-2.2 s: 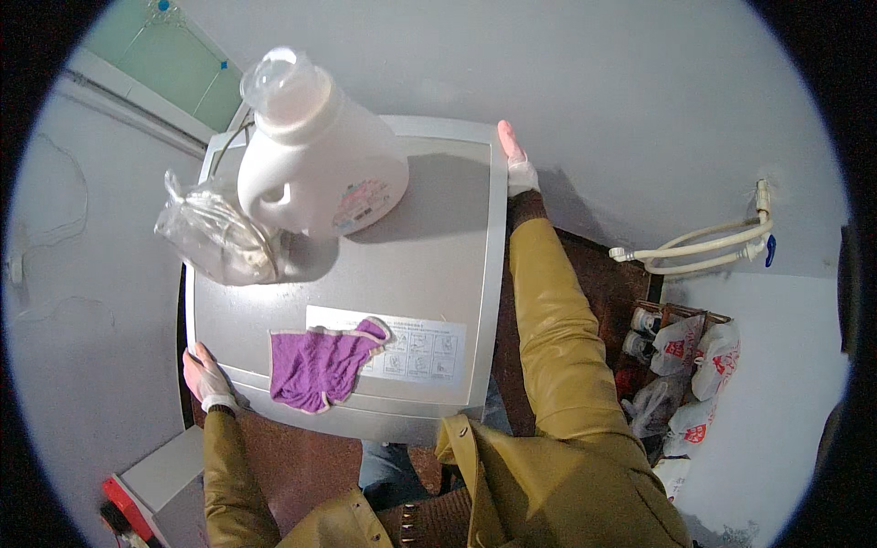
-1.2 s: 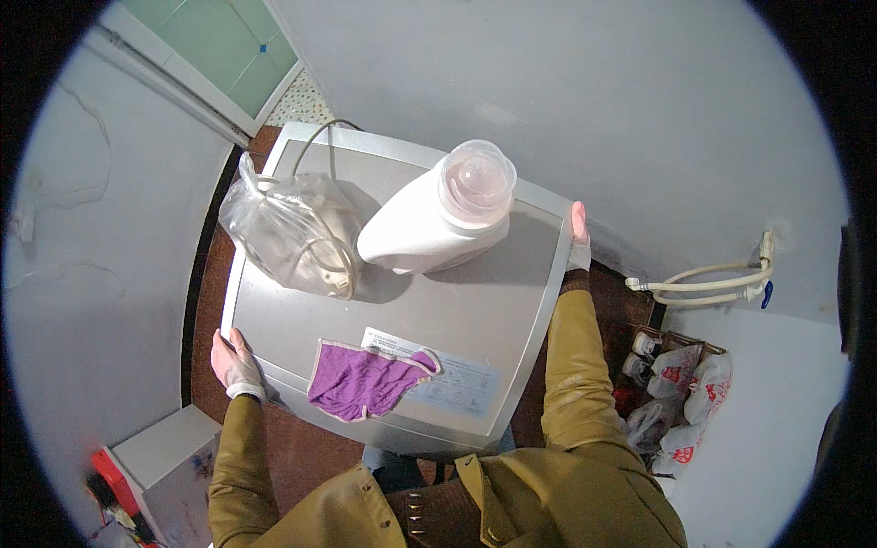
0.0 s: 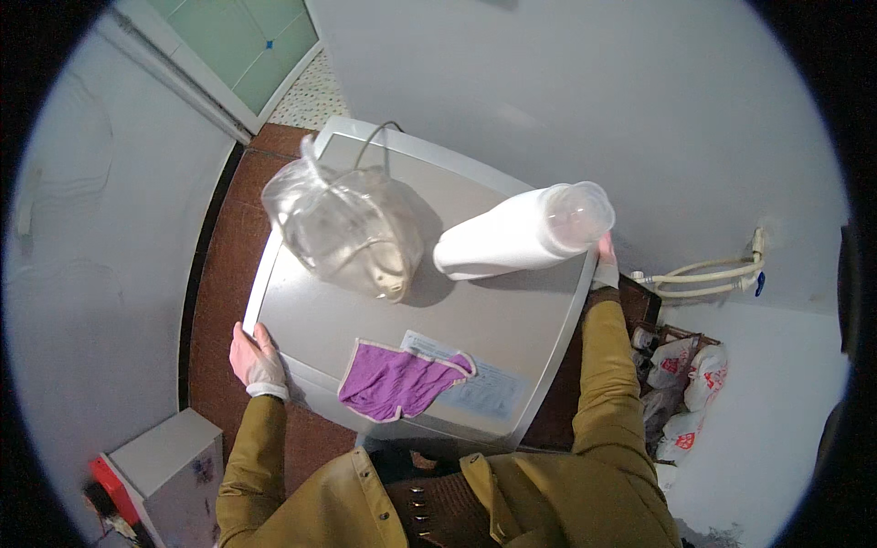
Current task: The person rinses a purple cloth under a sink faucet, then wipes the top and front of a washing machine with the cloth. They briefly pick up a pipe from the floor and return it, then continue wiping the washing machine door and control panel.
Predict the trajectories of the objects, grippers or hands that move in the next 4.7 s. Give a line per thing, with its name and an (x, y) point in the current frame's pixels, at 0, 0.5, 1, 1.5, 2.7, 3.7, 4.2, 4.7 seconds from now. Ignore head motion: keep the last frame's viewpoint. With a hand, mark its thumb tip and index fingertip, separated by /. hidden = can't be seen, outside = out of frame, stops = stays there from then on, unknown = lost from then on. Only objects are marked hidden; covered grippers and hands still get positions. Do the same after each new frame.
silver washing machine: (418, 295) (444, 279) (434, 284) stops
gray drain hose: hidden (353, 168) (353, 168) (353, 168) (353, 168) (358, 187) (371, 193) (367, 158)
left hand: (257, 326)/(236, 324) (268, 332)/(249, 324) (285, 426)/(288, 427) (171, 314)/(175, 323) (268, 179)/(272, 186) (257, 192)/(258, 204) (294, 153)/(297, 163) (270, 180)/(273, 187)
right hand: (609, 233)/(598, 227) (490, 357)/(443, 340) (256, 342)/(223, 314) (159, 253)/(156, 257) (342, 187)/(354, 185) (341, 179)/(351, 175) (347, 176)/(358, 173) (341, 157)/(351, 154)

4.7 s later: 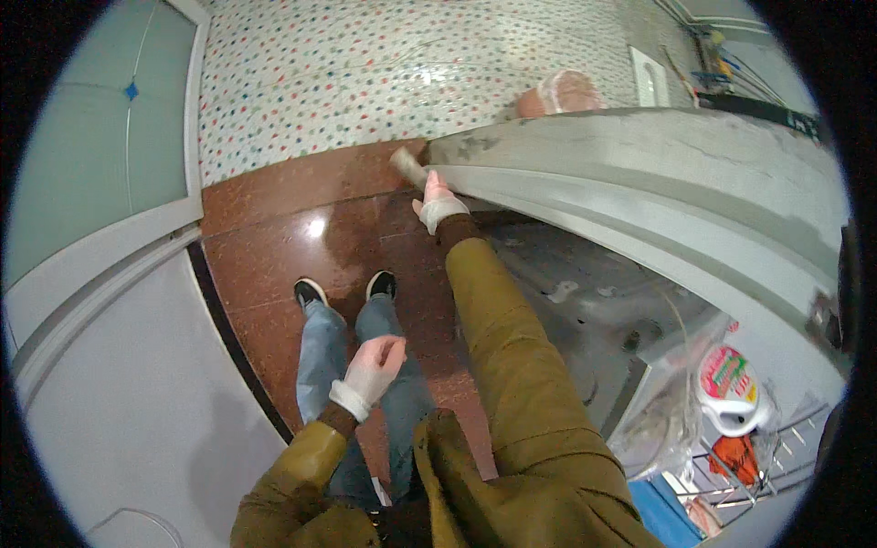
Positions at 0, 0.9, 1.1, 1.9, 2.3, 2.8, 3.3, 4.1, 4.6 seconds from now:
gray drain hose: (414, 170) (409, 195) (409, 195) (418, 223) stops
left hand: (401, 345)/(404, 343) (403, 335)/(408, 337) (412, 326)/(418, 330) (419, 321)/(424, 323) stops
right hand: (420, 214)/(426, 198) (476, 229)/(482, 222) (448, 215)/(449, 196) (452, 224)/(444, 205) (455, 236)/(450, 212) (458, 238)/(457, 222) (455, 246)/(457, 236) (451, 247)/(457, 249) (450, 254)/(453, 248)

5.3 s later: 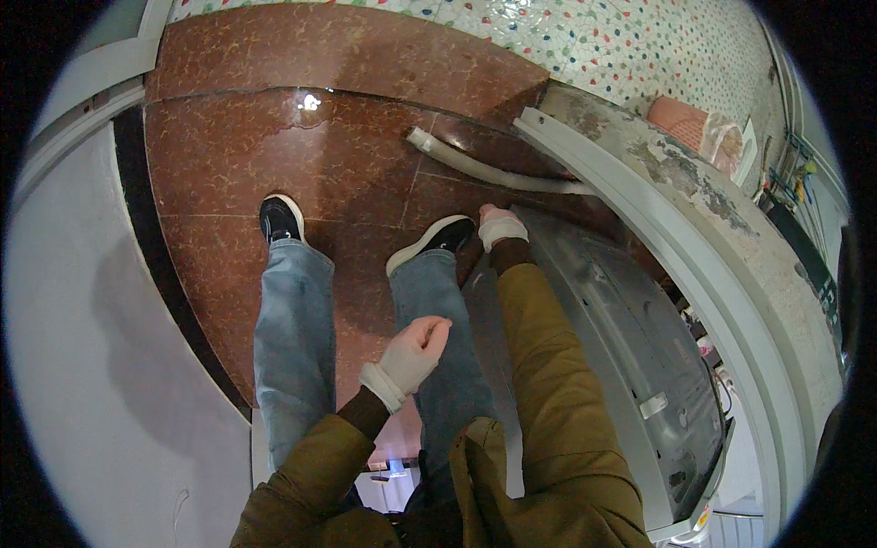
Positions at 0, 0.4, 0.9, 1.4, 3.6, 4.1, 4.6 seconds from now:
gray drain hose: (476, 169) (476, 169) (476, 169) (472, 160) (680, 356) (663, 350) (662, 338)
left hand: (442, 328)/(444, 321) (444, 327)/(446, 318) (440, 329)/(442, 327) (427, 336)/(432, 330) (675, 396)/(677, 369) (648, 393)/(665, 365) (651, 392)/(650, 382)
right hand: (488, 227)/(490, 214) (486, 225)/(488, 212) (484, 214)/(491, 198) (454, 162)/(466, 145) (534, 458)/(548, 436) (518, 449)/(526, 428) (516, 452)/(518, 439)

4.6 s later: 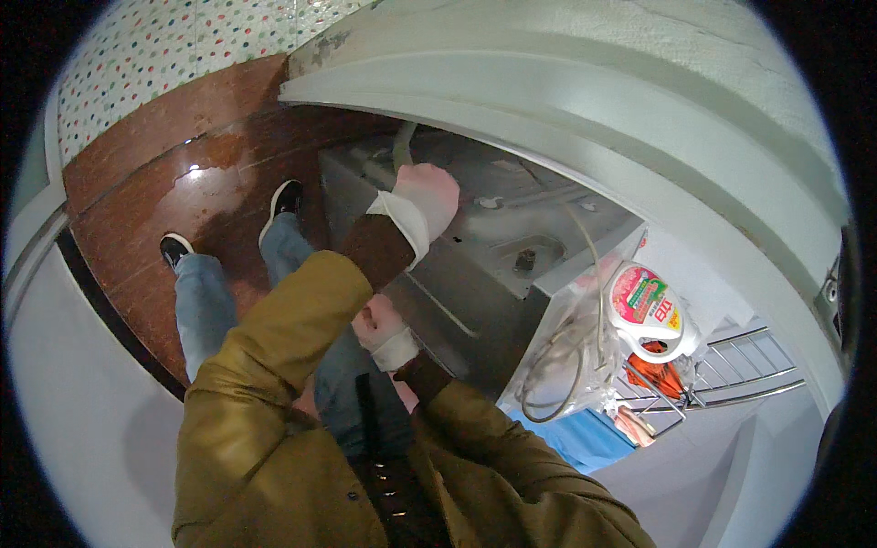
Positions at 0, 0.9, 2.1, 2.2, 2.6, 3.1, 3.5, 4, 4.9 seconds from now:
clear plastic bag with power cord: (569, 363) (569, 363) (569, 363) (569, 363) (569, 363) (569, 363) (569, 363) (569, 363) (533, 318)
purple cloth: hidden hidden (570, 368) (570, 368) (570, 368) (570, 368) (570, 368) (570, 368) (488, 395)
gray drain hose: (406, 153) (413, 149) (545, 134) (554, 146) (587, 175) (580, 182) (582, 187) (580, 192) hidden
left hand: (433, 200)/(431, 194) (424, 208)/(431, 187) (544, 145)/(547, 129) (547, 156)/(552, 139) (580, 187)/(582, 174) (565, 191)/(574, 183) (564, 191)/(583, 184) (554, 165)/(558, 146) (503, 315)/(544, 307)
right hand: (351, 312)/(353, 302) (382, 344)/(371, 324) (536, 417)/(544, 404) (524, 407)/(537, 394) (493, 402)/(511, 390) (491, 405)/(504, 392) (495, 404)/(500, 390) (487, 392)/(505, 380) (461, 382)/(480, 362)

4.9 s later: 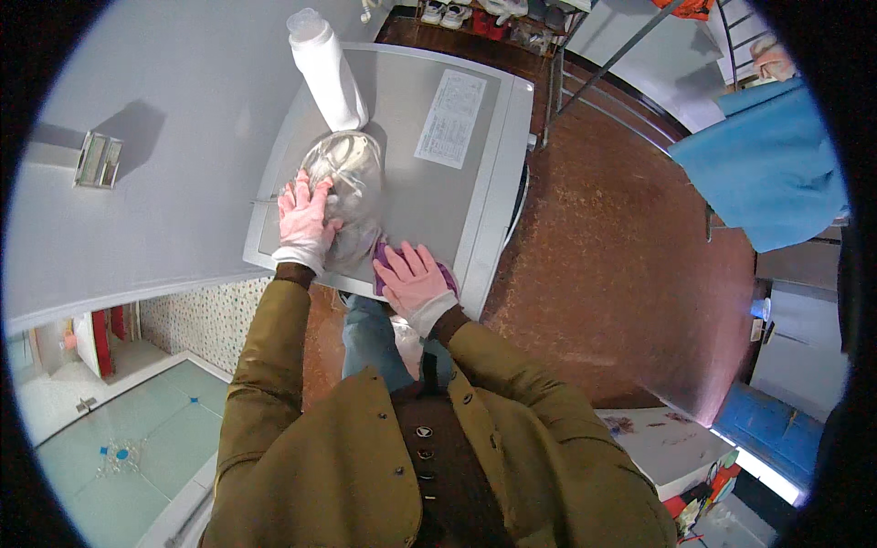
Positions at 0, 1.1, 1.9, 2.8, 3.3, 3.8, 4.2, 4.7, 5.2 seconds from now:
white detergent bottle: (329, 75) (329, 75) (329, 75) (327, 80) (419, 205) (439, 215) (445, 196) (451, 194) (430, 183)
clear plastic bag with power cord: (343, 192) (301, 200) stops
purple cloth: (408, 271) (465, 271) (448, 152) (464, 109) (333, 74) (455, 119) (319, 67) (423, 70) (423, 145)
left hand: (333, 223)/(329, 182) (429, 259)/(412, 230) (433, 261)/(408, 235) (328, 86)/(298, 103) (451, 255)/(425, 275) (474, 247)/(446, 279) (481, 218)/(447, 239) (483, 218)/(457, 234) (451, 234)/(421, 261)
right hand: (388, 287)/(380, 257) (439, 274)/(430, 249) (435, 178)/(417, 159) (478, 148)/(459, 146) (349, 91)/(333, 87) (469, 150)/(438, 150) (328, 78)/(308, 71) (438, 90)/(414, 74) (391, 141)/(393, 167)

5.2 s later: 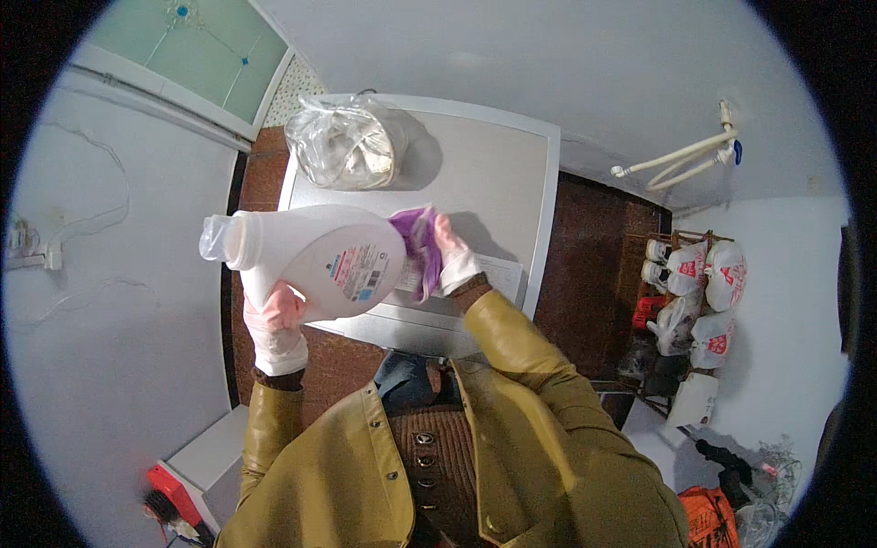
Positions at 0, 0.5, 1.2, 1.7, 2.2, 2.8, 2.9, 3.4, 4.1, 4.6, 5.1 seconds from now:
white detergent bottle: (315, 260) (348, 246) (303, 248) stops
clear plastic bag with power cord: (343, 141) (343, 141) (343, 141) (343, 141) (365, 141) (300, 192) (295, 186) (301, 151) (344, 142) stops
purple cloth: (418, 249) (413, 300) (478, 259) (485, 239) (516, 164) (413, 105) (358, 102) (365, 193) (461, 142) (466, 242) (442, 155)
left hand: (280, 282)/(272, 260) (294, 260)/(280, 234) (298, 260)/(280, 255) (240, 239)/(244, 221) (342, 162)/(339, 100) (270, 211)/(263, 194) (261, 209)/(255, 191) (265, 170)/(256, 153) (273, 301)/(266, 295) (502, 297)/(502, 256) (487, 199)/(477, 159)
right hand: (432, 216)/(406, 222) (436, 236)/(387, 243) (509, 226)/(480, 228) (517, 223)/(525, 205) (513, 182)/(530, 158) (408, 118)/(423, 94) (355, 117)/(362, 92) (375, 214)/(367, 187) (461, 163)/(467, 138) (517, 261)/(494, 246) (454, 199)/(457, 166)

